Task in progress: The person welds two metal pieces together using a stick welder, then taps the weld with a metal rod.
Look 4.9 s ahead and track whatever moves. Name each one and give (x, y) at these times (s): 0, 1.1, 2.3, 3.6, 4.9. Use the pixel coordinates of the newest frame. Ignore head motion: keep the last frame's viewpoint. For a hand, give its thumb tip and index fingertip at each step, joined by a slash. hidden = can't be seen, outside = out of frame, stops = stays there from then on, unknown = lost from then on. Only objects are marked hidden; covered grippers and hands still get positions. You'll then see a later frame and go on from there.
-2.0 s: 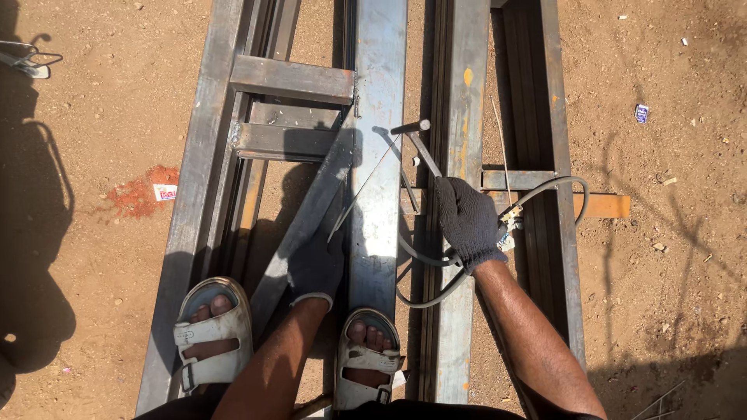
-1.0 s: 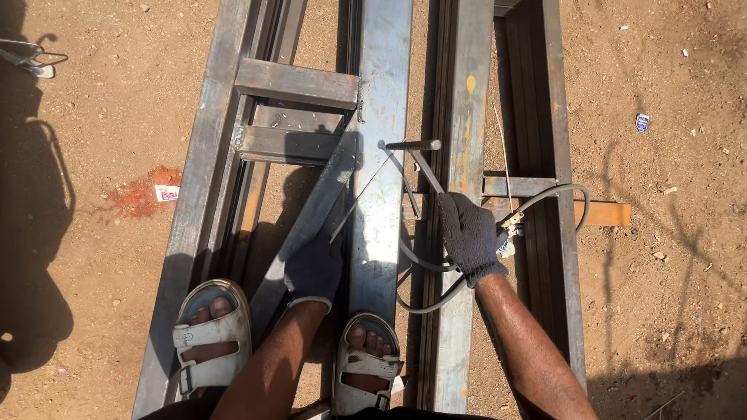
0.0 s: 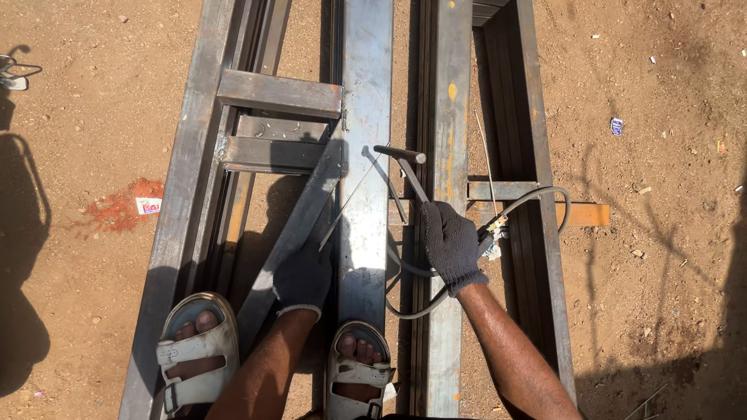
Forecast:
T-shaped rebar chipping hammer: (416, 184) (486, 181) (449, 241) (423, 200) (429, 251)
bunch of thin welding rods: (343, 210) (365, 184) (352, 214) (349, 230) (343, 229)
left hand: (328, 247)/(317, 252) (348, 211)/(343, 214) (333, 246)/(323, 238) (328, 259)/(316, 263) (328, 256)/(314, 264)
right hand: (433, 207)/(431, 209) (492, 211)/(474, 213) (432, 261)/(431, 251) (426, 233)/(436, 243) (419, 265)/(428, 267)

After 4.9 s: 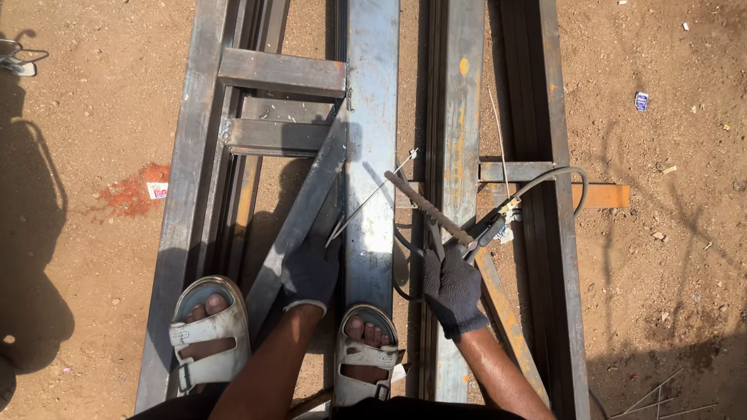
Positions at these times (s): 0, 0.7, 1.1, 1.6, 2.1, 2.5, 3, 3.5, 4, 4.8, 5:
T-shaped rebar chipping hammer: (437, 238) (422, 233) (345, 253) (309, 249) stops
bunch of thin welding rods: (354, 215) (355, 211) (327, 140) (358, 168) (241, 131) (354, 174) (352, 191) stops
welding electrode holder with electrode and cable: (487, 231) (487, 231) (487, 231) (487, 231) (491, 232) (488, 232) (603, 264) (509, 235) (487, 233) (462, 230) (471, 233)
left hand: (338, 242)/(325, 249) (338, 236)/(326, 242) (341, 147)/(346, 154) (362, 180)/(367, 188) (248, 121)/(261, 122) (357, 177)/(365, 189) (359, 200)/(361, 202) (354, 211)/(342, 200) (354, 209)/(351, 208) (352, 207)/(350, 214) (353, 208)/(349, 207)
right hand: (428, 252)/(439, 254) (417, 256)/(424, 263) (334, 270)/(334, 288) (448, 239)/(444, 249) (506, 211)/(519, 229) (492, 220)/(482, 234) (651, 297)/(620, 251) (496, 262)/(516, 230) (459, 261)/(507, 224) (425, 269)/(482, 227) (425, 274)/(486, 233)

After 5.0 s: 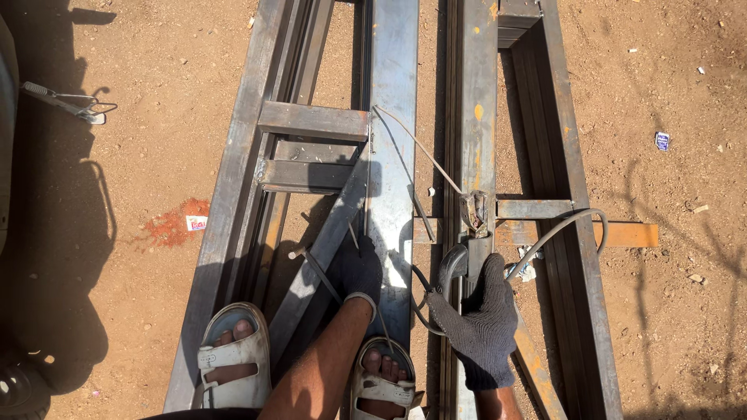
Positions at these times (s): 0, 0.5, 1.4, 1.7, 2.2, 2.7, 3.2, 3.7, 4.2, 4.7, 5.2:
welding electrode holder with electrode and cable: (475, 257) (458, 260) (473, 248) (469, 246) (475, 245) (473, 245) (474, 245) (492, 248) (485, 245) stops
left hand: (366, 237)/(363, 237) (365, 236)/(359, 234) (365, 233)/(358, 229) (364, 235)/(359, 233) (363, 235)/(354, 227) (364, 233)/(354, 225) (365, 234)/(357, 231) stops
right hand: (430, 296)/(491, 256) (420, 304)/(481, 261) (434, 288)/(487, 248) (431, 287)/(486, 247) (442, 282)/(491, 245) (438, 284)/(482, 244) (439, 284)/(490, 243) (455, 281)/(505, 244) (454, 282)/(501, 244) stops

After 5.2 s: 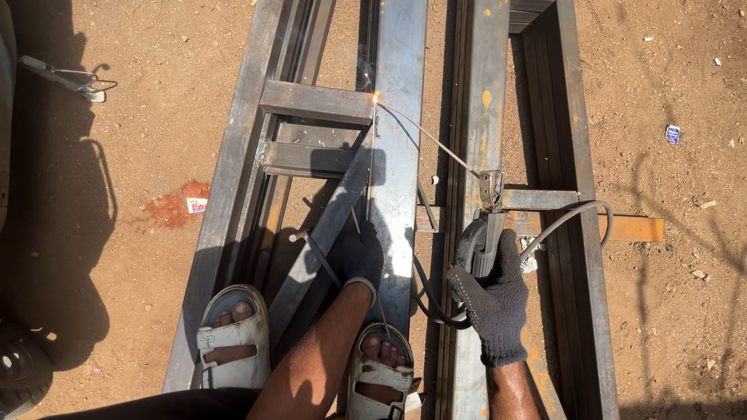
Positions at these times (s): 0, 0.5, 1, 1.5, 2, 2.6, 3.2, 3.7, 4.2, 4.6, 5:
welding electrode holder with electrode and cable: (487, 234) (487, 235) (491, 239) (488, 239) (486, 234) (486, 232) (487, 232) (487, 232) (503, 235) (489, 233) (484, 233)
left hand: (367, 222)/(361, 220) (368, 223)/(362, 222) (368, 223)/(361, 218) (368, 220)/(369, 217) (368, 221)/(374, 224) (368, 220)/(375, 224) (366, 220)/(374, 225) (368, 220)/(375, 225) (369, 220)/(361, 217) (368, 218)/(371, 223) (375, 219)/(376, 222)

